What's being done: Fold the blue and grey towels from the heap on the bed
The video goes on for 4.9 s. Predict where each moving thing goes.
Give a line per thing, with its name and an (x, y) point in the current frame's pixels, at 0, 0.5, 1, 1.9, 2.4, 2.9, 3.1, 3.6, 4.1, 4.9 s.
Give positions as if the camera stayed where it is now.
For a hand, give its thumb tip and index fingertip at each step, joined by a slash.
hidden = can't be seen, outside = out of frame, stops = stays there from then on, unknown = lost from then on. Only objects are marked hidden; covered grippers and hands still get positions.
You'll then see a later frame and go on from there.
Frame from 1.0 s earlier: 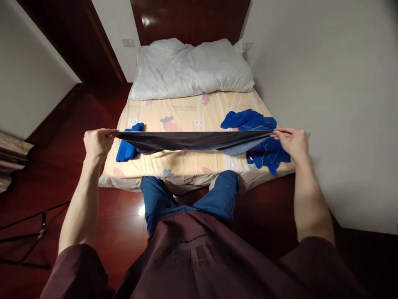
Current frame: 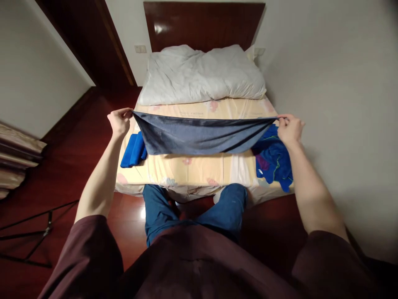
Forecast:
grey towel: (199, 136) (199, 143) (197, 157) (196, 159) (195, 159) (195, 158) (195, 156) stops
left hand: (131, 112)/(132, 110) (141, 157)/(146, 156) (147, 174)/(150, 173) (156, 141)/(158, 141) (161, 140)/(160, 139) (162, 135)/(160, 136) (161, 135)/(160, 134) (189, 150)/(189, 144) (172, 142)/(166, 138) (196, 157)/(196, 150)
right hand: (281, 120)/(276, 118) (254, 157)/(249, 156) (247, 177)/(242, 176) (238, 147)/(238, 145) (235, 142)/(235, 143) (238, 141)/(238, 142) (237, 140)/(237, 140) (192, 150)/(193, 142) (231, 146)/(236, 143) (197, 157)/(197, 150)

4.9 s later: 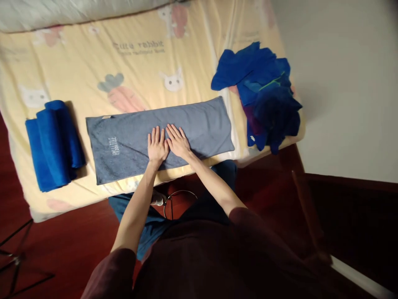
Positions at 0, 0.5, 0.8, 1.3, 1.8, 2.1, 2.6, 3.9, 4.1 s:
grey towel: (162, 139) (162, 139) (163, 142) (164, 144) (169, 149) (167, 149) (168, 143) (166, 140) (166, 139)
left hand: (168, 141)/(164, 129) (118, 146)/(108, 137) (124, 156)/(114, 146) (114, 190)/(104, 179) (110, 189)/(104, 179) (98, 190)/(100, 182) (113, 155)/(106, 144) (115, 139)/(105, 128) (116, 144)/(106, 133)
right hand: (168, 139)/(166, 127) (217, 129)/(220, 118) (212, 138)/(212, 127) (233, 147)/(231, 145) (236, 154)/(235, 150) (221, 149)/(219, 140) (213, 126)/(217, 117) (212, 119)/(217, 109) (214, 122)/(219, 111)

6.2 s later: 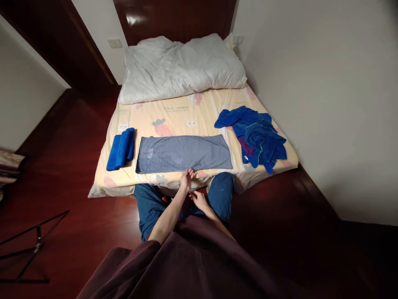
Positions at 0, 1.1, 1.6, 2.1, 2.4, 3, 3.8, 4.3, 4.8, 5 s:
grey towel: (184, 154) (182, 152) (182, 150) (183, 148) (180, 144) (168, 123) (169, 122) (176, 127) (180, 144) (180, 144)
left hand: (187, 171)/(187, 171) (188, 168)/(187, 177) (187, 167)/(187, 176) (186, 167)/(186, 177) (180, 164)/(180, 172) (124, 100)/(125, 108) (119, 89)/(115, 92) (131, 103)/(124, 96) (138, 121)/(134, 118) (145, 121)/(142, 119)
right hand: (192, 194)/(188, 194) (184, 137)/(184, 137) (184, 134)/(183, 134) (184, 130)/(182, 129) (185, 120)/(184, 119) (199, 99)/(202, 96) (209, 92)/(213, 92) (216, 104)/(221, 99) (217, 117)/(222, 115) (207, 116)/(213, 114)

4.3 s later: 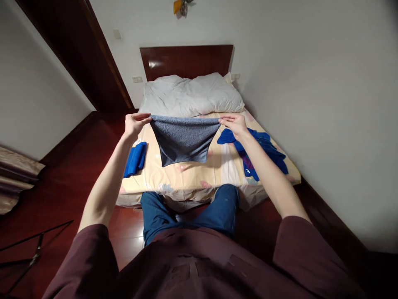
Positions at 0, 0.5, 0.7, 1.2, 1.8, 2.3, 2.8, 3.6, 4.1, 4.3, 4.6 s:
grey towel: (185, 139) (187, 152) (187, 153) (181, 128) (184, 160) (184, 162) (185, 164) (185, 167) stops
left hand: (154, 119)/(149, 115) (157, 132)/(154, 131) (161, 133)/(158, 132) (157, 129)/(154, 128) (165, 174)/(164, 176) (164, 179)/(163, 181) (165, 183)/(163, 185) (167, 180)/(165, 183) (167, 158)/(169, 156) (168, 156)/(169, 155) (167, 153)/(169, 154)
right hand: (217, 121)/(221, 118) (218, 131)/(223, 130) (211, 131)/(216, 130) (205, 132)/(207, 130) (202, 173)/(206, 174) (204, 177)/(206, 177) (206, 179)/(208, 180) (205, 178)/(206, 178) (199, 157)/(197, 154) (198, 155)/(196, 153) unknown

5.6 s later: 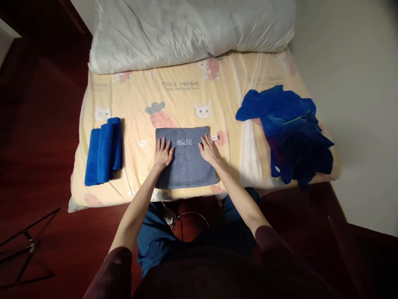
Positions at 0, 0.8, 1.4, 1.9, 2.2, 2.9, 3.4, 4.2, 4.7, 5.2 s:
grey towel: (185, 158) (185, 159) (186, 159) (184, 158) (185, 157) (184, 159) (183, 162) (183, 164) (183, 164) (184, 175)
left hand: (173, 149)/(170, 141) (161, 129)/(160, 126) (174, 138)/(170, 129) (183, 149)/(181, 138) (173, 150)/(170, 139) (174, 175)/(171, 163) (156, 199)/(153, 187) (156, 195)/(154, 191) unknown
right hand: (200, 145)/(200, 138) (205, 128)/(205, 127) (193, 137)/(194, 128) (183, 149)/(184, 138) (197, 149)/(199, 138) (196, 168)/(198, 156) (210, 179)/(213, 168) (217, 188)/(216, 182) (213, 185)/(217, 186) unknown

